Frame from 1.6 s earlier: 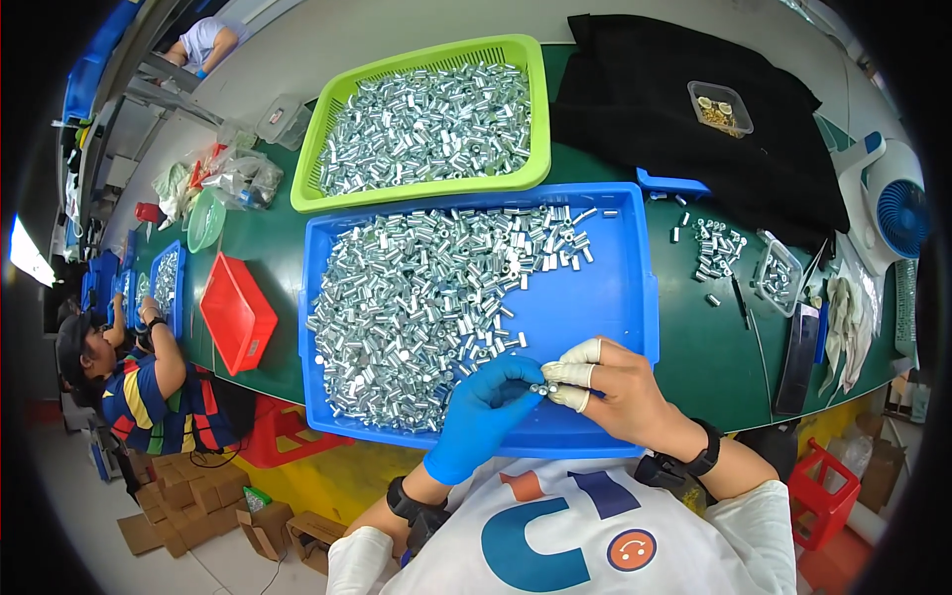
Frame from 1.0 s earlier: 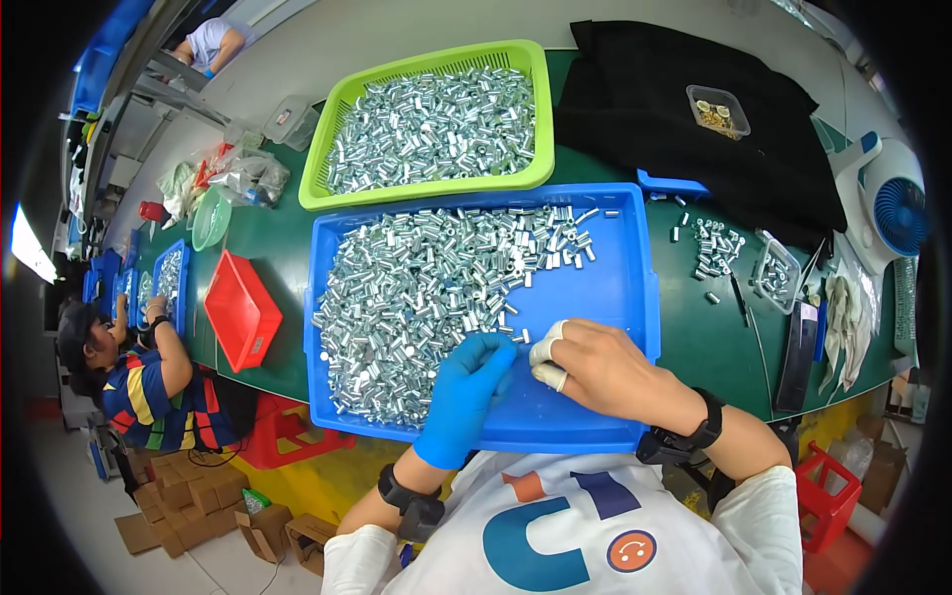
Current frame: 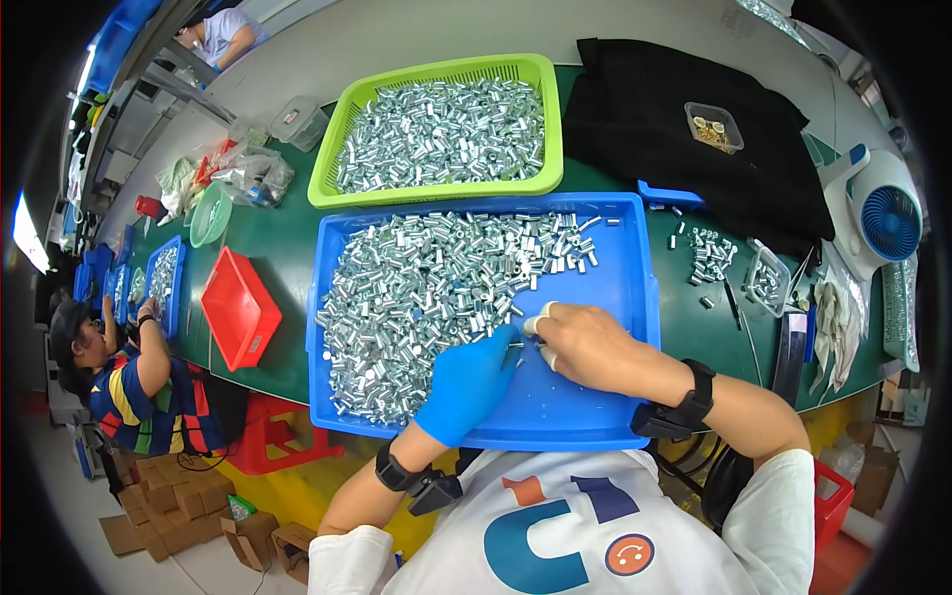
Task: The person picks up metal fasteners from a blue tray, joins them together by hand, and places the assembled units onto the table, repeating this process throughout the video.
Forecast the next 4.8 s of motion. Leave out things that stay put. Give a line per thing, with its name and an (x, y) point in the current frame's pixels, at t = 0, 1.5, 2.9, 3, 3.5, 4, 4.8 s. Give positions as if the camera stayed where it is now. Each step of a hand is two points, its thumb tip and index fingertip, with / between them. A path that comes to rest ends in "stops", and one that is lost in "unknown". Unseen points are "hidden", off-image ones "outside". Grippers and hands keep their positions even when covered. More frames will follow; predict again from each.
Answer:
handful of silver metal fasteners: hidden hidden (489, 391) (488, 397) (513, 408) stops
left hand: (513, 354)/(516, 338) (500, 369)/(498, 363) (503, 397)/(507, 377) (503, 403)/(506, 386) (522, 415)/(531, 397) (530, 405)/(532, 385) (532, 413)/(530, 393)
right hand: (549, 351)/(537, 333) (552, 356)/(541, 340) (535, 382)/(513, 345) (540, 367)/(518, 341) (551, 412)/(540, 395) (557, 405)/(560, 383) (551, 407)/(556, 387)

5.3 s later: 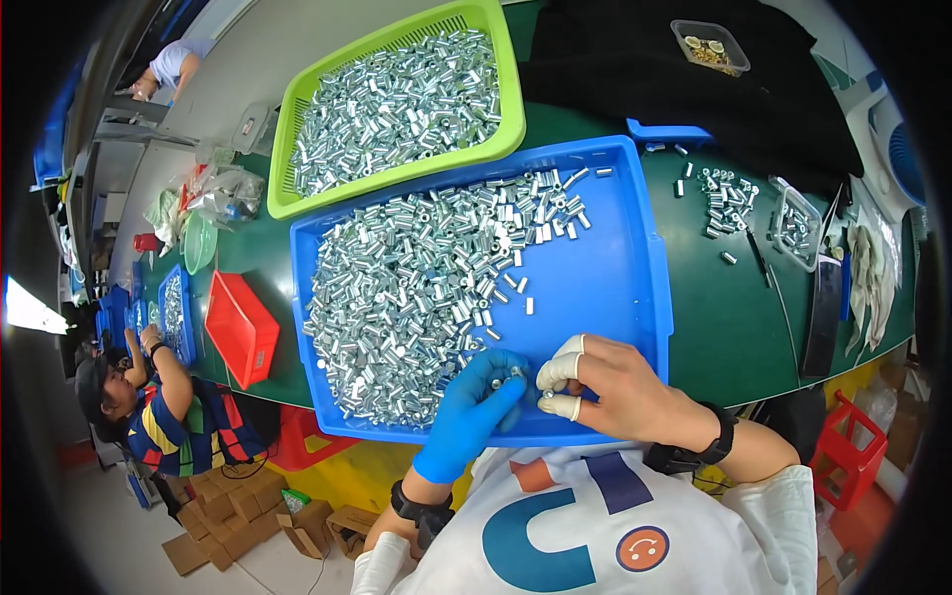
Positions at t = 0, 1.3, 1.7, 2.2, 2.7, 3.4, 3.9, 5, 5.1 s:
handful of silver metal fasteners: (506, 378) (470, 327) (472, 354) (493, 386) (500, 390) (422, 383) hidden (503, 389) (502, 388)
silver cylindrical fastener: hidden hidden hidden (542, 375) (541, 391) (721, 218) (735, 286) stops
left hand: (521, 388)/(525, 375) (491, 324)/(490, 314) (484, 343)/(492, 334) (518, 387)/(516, 362) (523, 395)/(528, 376) (423, 363)/(428, 355) (495, 349)/(494, 335) (530, 391)/(527, 370) (531, 390)/(527, 367)
right hand: (549, 401)/(547, 381) (550, 323)/(557, 301) (546, 324)/(548, 305) (543, 388)/(531, 365) (540, 399)/(535, 379) (699, 227)/(700, 207) (539, 294)/(538, 281) (550, 379)/(531, 362) (548, 379)/(531, 359)

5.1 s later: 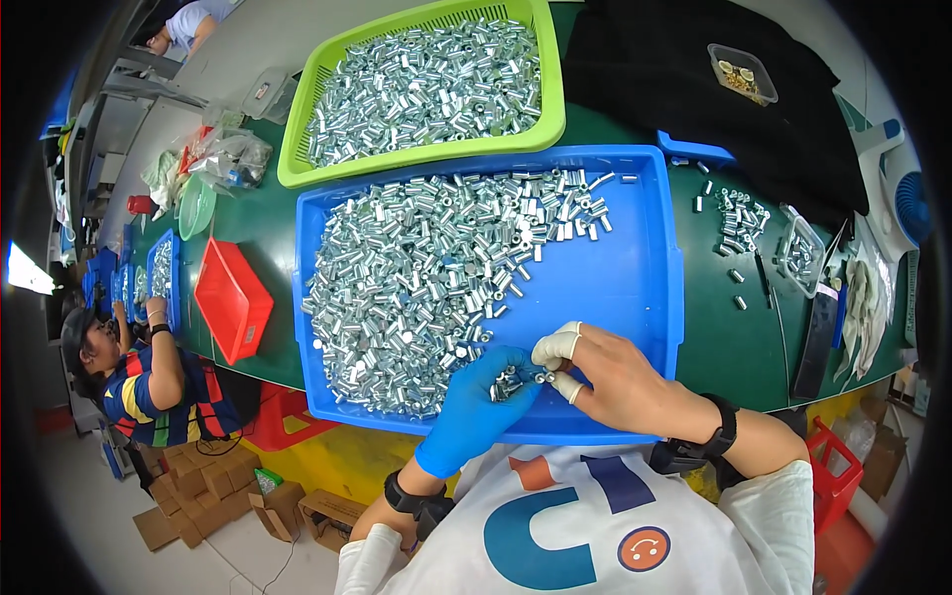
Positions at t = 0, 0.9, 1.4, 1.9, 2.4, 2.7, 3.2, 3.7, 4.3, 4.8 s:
handful of silver metal fasteners: (507, 384) (378, 84) hidden hidden hidden hidden hidden hidden hidden hidden
handful of silver metal fasteners: hidden hidden hidden hidden hidden (511, 361) (520, 382) (519, 385) (499, 378) (483, 361)
small bunch of silver fasteners: hidden hidden hidden hidden hidden (538, 350) (542, 381) (540, 383) (568, 364) (562, 368)
left hand: (536, 388)/(533, 364) (389, 74)/(388, 78) (503, 337)/(507, 317) (520, 340)/(529, 321) (517, 353)/(526, 335) (517, 374)/(516, 352) (516, 392)/(520, 371) (516, 393)/(518, 375) (511, 382)/(514, 364) (491, 369)/(496, 347)
right hand: (555, 378)/(542, 356) (545, 312)/(525, 296) (579, 306)/(563, 293) (587, 305)/(579, 298) (565, 309)/(563, 302) (554, 350)/(550, 339) (541, 397)/(538, 374) (541, 398)/(536, 377) (586, 364)/(584, 341) (807, 256)/(815, 241)

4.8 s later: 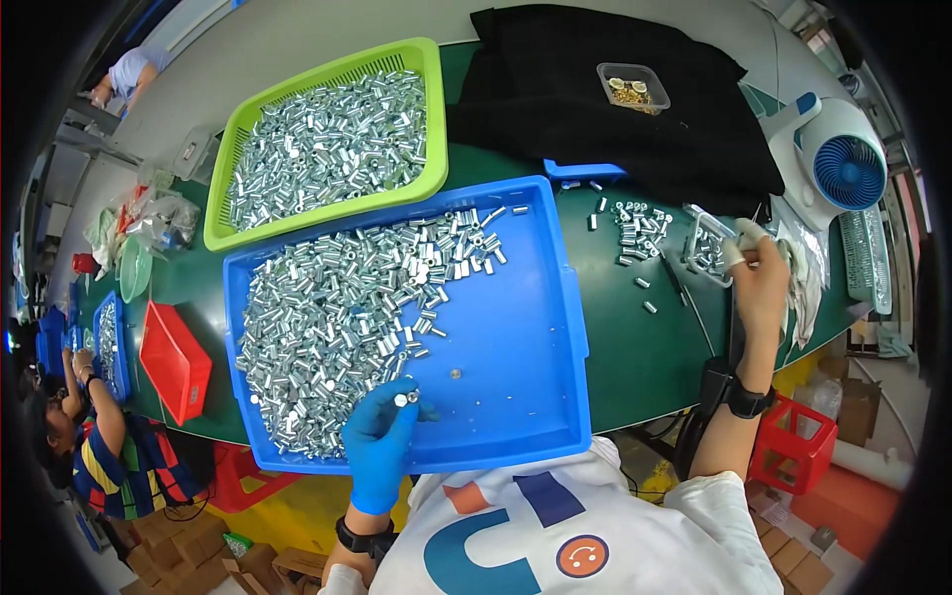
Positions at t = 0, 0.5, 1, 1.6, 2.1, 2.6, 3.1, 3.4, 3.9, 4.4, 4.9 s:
handful of silver metal fasteners: (405, 399) (453, 407) (429, 410) (454, 415) (446, 418) (437, 421) (428, 424) (437, 428) (450, 423) (461, 418) (450, 421)
small bunch of silver fasteners: (474, 396) (470, 400) (461, 417) (468, 411) hidden hidden hidden hidden hidden hidden hidden
small bunch of silver fasteners: hidden hidden hidden hidden hidden hidden (449, 382) (461, 385) (467, 396) (478, 415) hidden
left hand: (413, 405)/(415, 384) (449, 417)/(452, 391) (438, 422)/(438, 389) (454, 425)/(448, 380) (398, 364)/(412, 363) (443, 335)/(435, 321) (436, 382)/(449, 397) (442, 377)/(449, 412) (452, 375)/(473, 402) (456, 383)/(475, 392) (439, 373)/(443, 365)
right hand: (718, 247)/(726, 231) (477, 410)/(470, 392) (470, 421)/(461, 407) (472, 423)/(462, 406) (460, 355)/(456, 336) (489, 335)/(490, 319) (475, 399)/(452, 386) (471, 388)/(454, 371) (476, 405)/(468, 384) (476, 426)/(474, 403) (462, 333)/(458, 314)

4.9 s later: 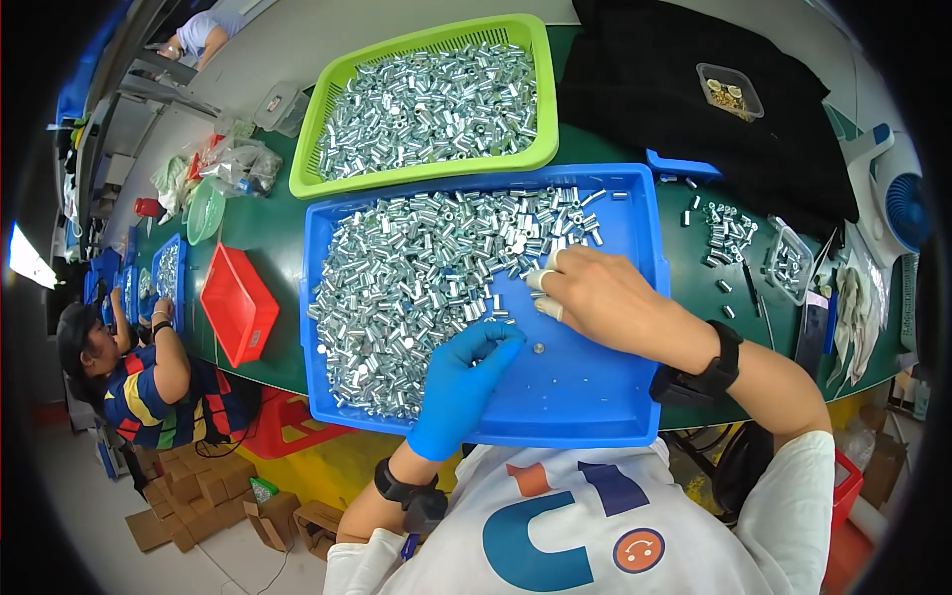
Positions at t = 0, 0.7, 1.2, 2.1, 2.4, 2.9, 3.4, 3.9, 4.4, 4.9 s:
handful of silver metal fasteners: (522, 396) (505, 397) (499, 394) (467, 356) (480, 366) (502, 384) (489, 388) (459, 381) (448, 377) (477, 389)
left hand: (520, 346)/(523, 339) (515, 368)/(530, 364) (491, 350)/(518, 360) (485, 323)/(494, 325) (522, 318)/(515, 310) (533, 386)/(533, 370) (497, 382)/(502, 360) (448, 340)/(477, 351) (465, 372)/(472, 357) (493, 392)/(496, 370)
right hand: (547, 310)/(546, 290) (544, 386)/(543, 368) (530, 390)/(525, 374) (565, 310)/(558, 295) (560, 323)/(556, 305) (548, 388)/(549, 366) (523, 396)/(508, 372) (527, 319)/(521, 304) (504, 358)/(493, 343) (508, 408)/(511, 387)

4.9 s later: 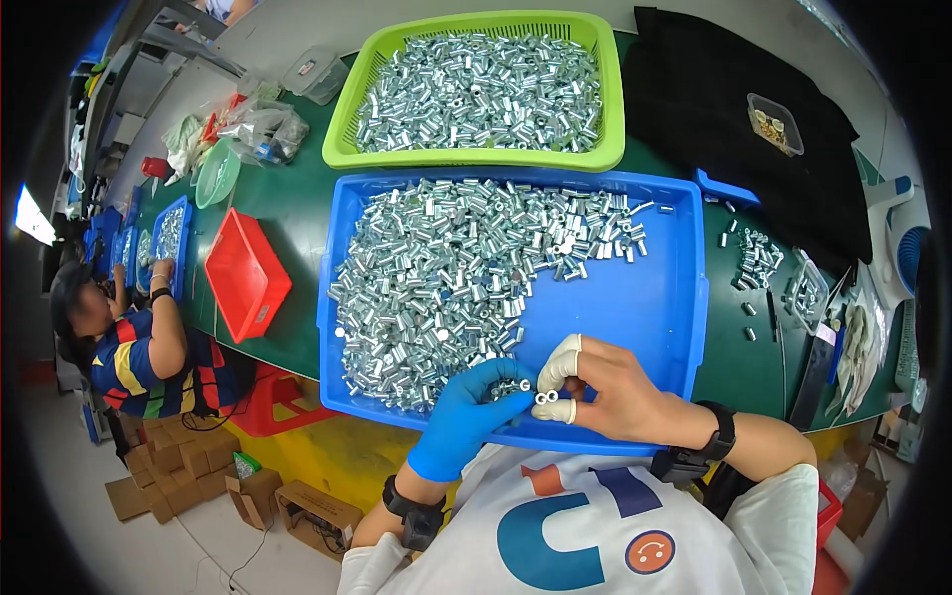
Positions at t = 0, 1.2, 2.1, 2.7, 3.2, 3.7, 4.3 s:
handful of silver metal fasteners: (509, 388) hidden (516, 369) (521, 386) (477, 369) (427, 160) hidden
left hand: (526, 393)/(529, 370) (538, 353)/(533, 333) (540, 370)/(544, 355) (548, 395)/(550, 374) (485, 329)/(500, 331) (460, 153)/(459, 160) (523, 299)/(533, 280)
right hand: (542, 410)/(548, 389) (600, 334)/(582, 314) (574, 377)/(572, 357) (564, 403)/(565, 381) (584, 322)/(572, 310) (545, 324)/(545, 319) (597, 324)/(592, 312)

